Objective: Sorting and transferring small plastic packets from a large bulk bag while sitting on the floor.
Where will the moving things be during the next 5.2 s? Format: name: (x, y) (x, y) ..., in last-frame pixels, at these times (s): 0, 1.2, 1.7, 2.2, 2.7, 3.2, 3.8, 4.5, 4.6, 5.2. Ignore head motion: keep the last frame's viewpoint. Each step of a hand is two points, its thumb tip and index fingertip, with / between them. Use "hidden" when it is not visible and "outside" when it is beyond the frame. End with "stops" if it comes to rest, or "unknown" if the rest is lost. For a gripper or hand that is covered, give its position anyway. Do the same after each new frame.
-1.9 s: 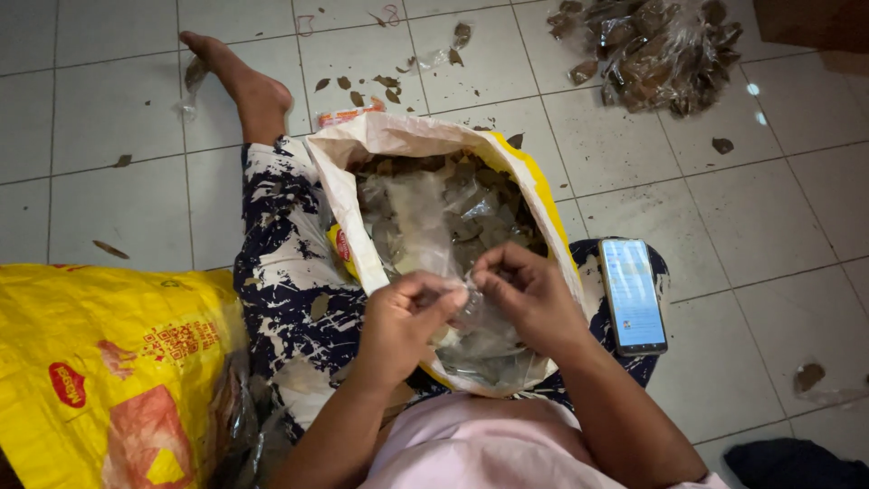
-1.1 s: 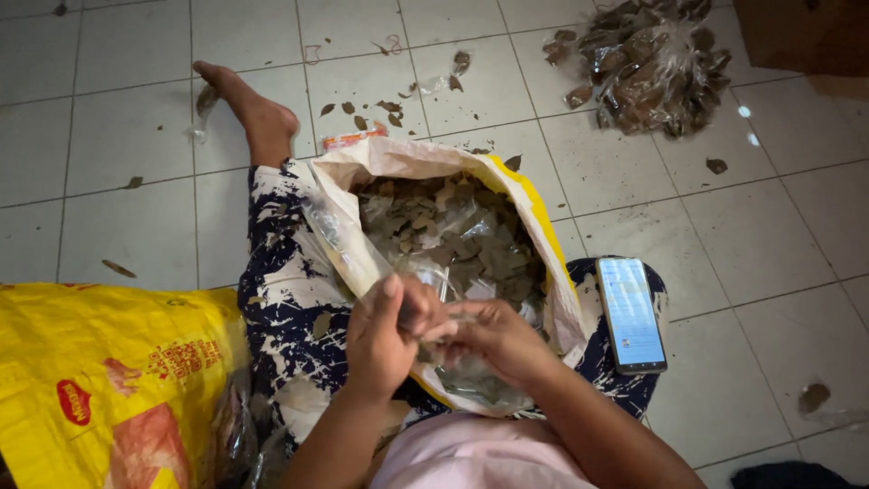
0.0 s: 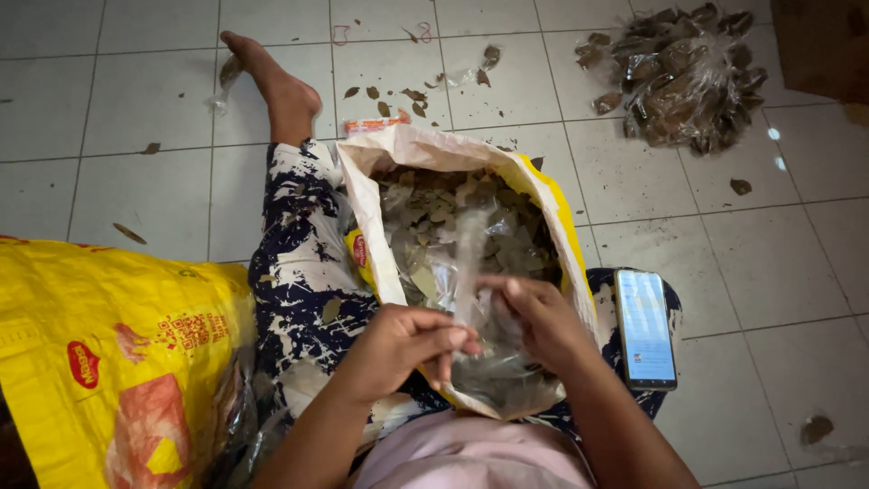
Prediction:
clear plastic packet: (468, 278) (454, 342) (436, 358) (409, 391) hidden hidden hidden hidden hidden hidden
narrow clear plastic strip: hidden hidden hidden hidden (443, 266) (460, 247) (472, 316) (221, 315) (178, 321) hidden
left hand: (463, 338)/(474, 343) (454, 343)/(448, 340) (437, 339)/(443, 335) (425, 332)/(443, 335) (286, 357)/(295, 364) (451, 347)/(454, 321) (402, 378)/(415, 372) (211, 379)/(212, 371) (164, 395)/(151, 384) (453, 330)/(455, 312)
right hand: (508, 286)/(476, 283) (464, 341)/(462, 344) (474, 326)/(475, 323) (447, 341)/(441, 340) (445, 273)/(456, 258) (480, 281)/(478, 282) (542, 235)/(533, 234) (470, 295)/(463, 274) (460, 294)/(455, 280) (508, 284)/(507, 286)

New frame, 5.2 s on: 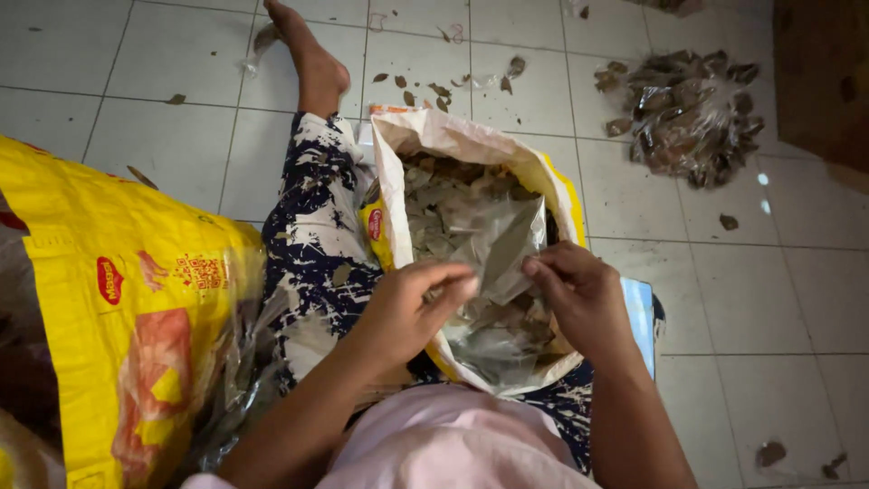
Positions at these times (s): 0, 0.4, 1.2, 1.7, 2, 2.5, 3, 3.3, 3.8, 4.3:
small clear plastic bag: (511, 253) (508, 262) (515, 275) (530, 303) (524, 322) (482, 392) (441, 289) (472, 231) (462, 235) (483, 261)
dried bay leaf: hidden hidden hidden hidden hidden hidden hidden (499, 255) (574, 245) (516, 263)
left hand: (474, 292)/(474, 280) (458, 251)/(456, 253) (483, 275)/(470, 257) (523, 304)/(518, 314) (502, 317)/(508, 312) (514, 406)/(534, 409) (466, 294)/(472, 277) (469, 254)/(452, 205) (457, 254)/(445, 201) (509, 280)/(503, 259)
right hand: (525, 261)/(523, 263) (554, 264)/(548, 268) (551, 282)/(553, 282) (542, 277)/(554, 304) (573, 346)/(565, 286) unknown

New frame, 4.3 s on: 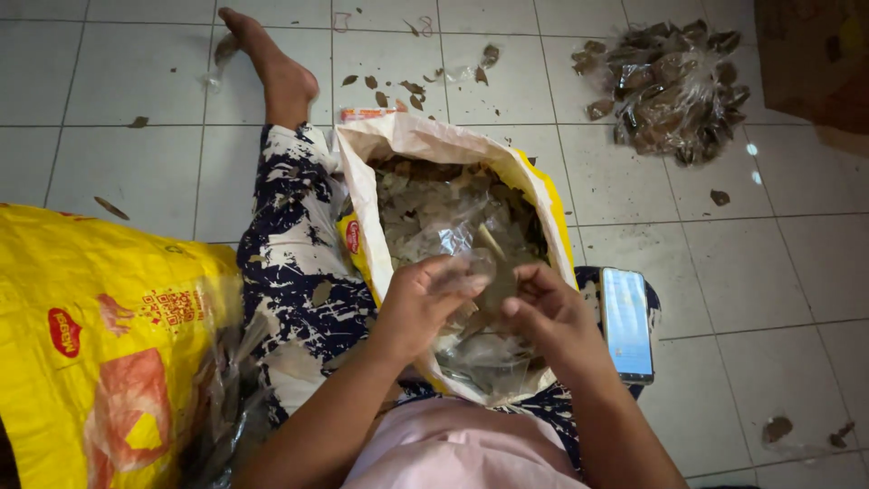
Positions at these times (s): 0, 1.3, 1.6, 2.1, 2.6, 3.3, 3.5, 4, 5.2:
small clear plastic bag: (459, 276) (477, 304) (485, 306) (484, 312) (485, 331) (483, 330) (485, 331) (474, 341) (437, 260)
dried bay leaf: (497, 272) (508, 282) (516, 280) (513, 286) (497, 324) (501, 325) (510, 305) (491, 334) hidden
left hand: (488, 295)/(480, 271) (499, 331)/(505, 308) (499, 348)/(508, 335) (496, 355)/(503, 345) (488, 361)/(496, 348) (483, 370)/(490, 366) (486, 374)/(491, 370) (488, 362)/(472, 383) (462, 296)/(454, 277)
right hand: (507, 301)/(507, 278) (527, 281)/(515, 277) (552, 271)/(539, 257) (545, 283)/(536, 272) (533, 311)/(534, 279) (526, 340)/(534, 322) (541, 311)/(544, 269) (521, 335)/(514, 321) (506, 259)/(518, 258)

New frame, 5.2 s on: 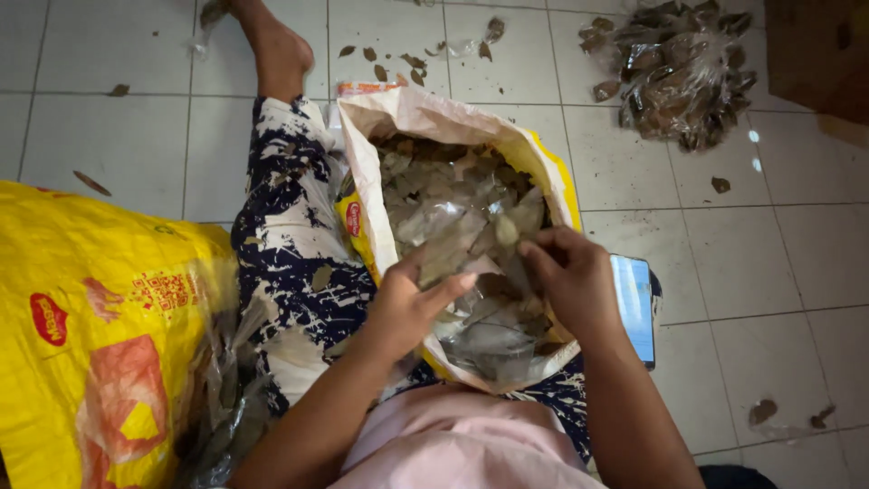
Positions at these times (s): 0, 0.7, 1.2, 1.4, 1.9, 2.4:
small clear plastic bag: (451, 249) (480, 259) (488, 275) (486, 274) (500, 278) (527, 250)
small bunch of dried bay leaves: (519, 224) (609, 239) (573, 250) (564, 246) (528, 267) (544, 236)
left hand: (478, 287)/(467, 266) (510, 282)/(504, 273) (513, 303)/(509, 294) (505, 305)/(501, 299) (512, 316)/(508, 302) (501, 300)/(518, 285)
right hand: (518, 247)/(529, 247) (589, 247)/(590, 243) (538, 261)/(539, 252) (556, 265)/(548, 240) (548, 257)/(554, 233) (579, 236)/(576, 240)

